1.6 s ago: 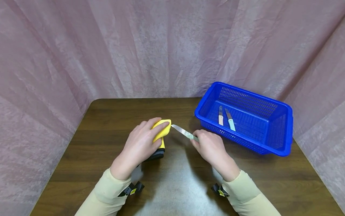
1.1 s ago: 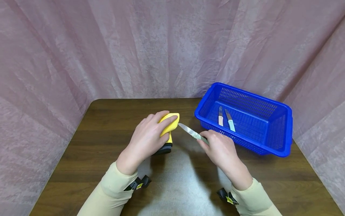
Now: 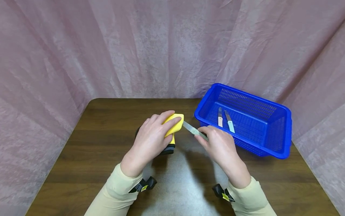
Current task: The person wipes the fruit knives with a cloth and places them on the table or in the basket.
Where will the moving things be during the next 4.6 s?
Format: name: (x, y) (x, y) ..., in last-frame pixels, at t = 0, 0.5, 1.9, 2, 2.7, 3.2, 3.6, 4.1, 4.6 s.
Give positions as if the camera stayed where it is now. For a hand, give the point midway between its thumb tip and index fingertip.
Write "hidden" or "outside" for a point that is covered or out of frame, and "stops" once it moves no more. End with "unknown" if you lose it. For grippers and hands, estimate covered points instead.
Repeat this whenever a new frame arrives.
yellow cloth with dark edging: (169, 132) (171, 133) (173, 137) (172, 136) (166, 133) (162, 131) (160, 129) (162, 130) (172, 137)
left hand: (174, 126) (176, 128) (178, 132) (177, 131) (171, 127) (167, 125) (165, 124) (168, 124) (178, 132)

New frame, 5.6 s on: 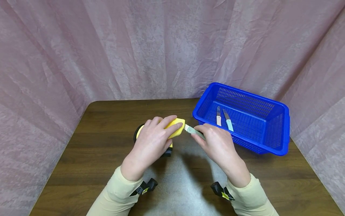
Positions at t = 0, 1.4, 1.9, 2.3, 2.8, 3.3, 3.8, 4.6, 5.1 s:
yellow cloth with dark edging: (168, 135) (157, 129) (157, 129) (157, 129) (161, 131) (160, 131) (160, 131) (161, 131) (167, 135)
left hand: (174, 130) (163, 124) (163, 124) (163, 124) (166, 126) (166, 126) (166, 126) (167, 126) (172, 130)

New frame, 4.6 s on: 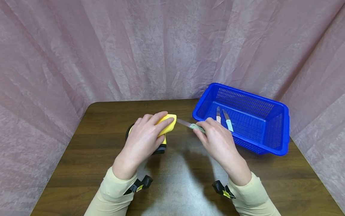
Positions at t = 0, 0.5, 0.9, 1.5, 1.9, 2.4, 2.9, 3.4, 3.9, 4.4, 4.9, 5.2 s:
yellow cloth with dark edging: (161, 132) (167, 135) (171, 138) (169, 137) (166, 136) (162, 134) (157, 132) (154, 130) (160, 132) (171, 138) stops
left hand: (166, 127) (172, 130) (175, 133) (174, 132) (172, 131) (168, 128) (163, 126) (159, 124) (166, 126) (175, 133) stops

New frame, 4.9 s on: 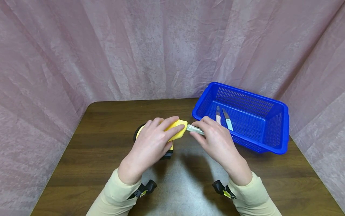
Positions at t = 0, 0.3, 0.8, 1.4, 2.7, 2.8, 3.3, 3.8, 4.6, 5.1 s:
yellow cloth with dark edging: (170, 137) (168, 136) (165, 134) (161, 132) (154, 129) (154, 129) (155, 128) (152, 131) (153, 135) (153, 138)
green-handled fruit knife: (190, 128) (189, 128) (189, 127) (190, 127) (191, 126) (190, 126) (192, 127) (197, 128) (216, 127) (227, 123)
left hand: (175, 132) (174, 131) (170, 130) (166, 127) (160, 123) (159, 123) (160, 123) (157, 125) (159, 130) (159, 132)
right hand: (189, 130) (189, 130) (190, 130) (190, 130) (191, 129) (191, 129) (192, 130) (198, 130) (216, 129) (227, 127)

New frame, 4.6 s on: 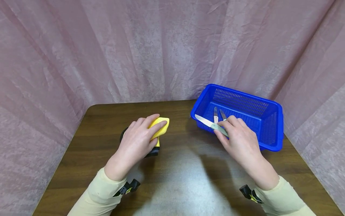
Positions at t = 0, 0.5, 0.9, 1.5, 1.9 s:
green-handled fruit knife: (213, 126) (224, 122) (227, 122) (237, 116) (238, 117)
right hand: (214, 128) (224, 126) (229, 125) (238, 119) (238, 119)

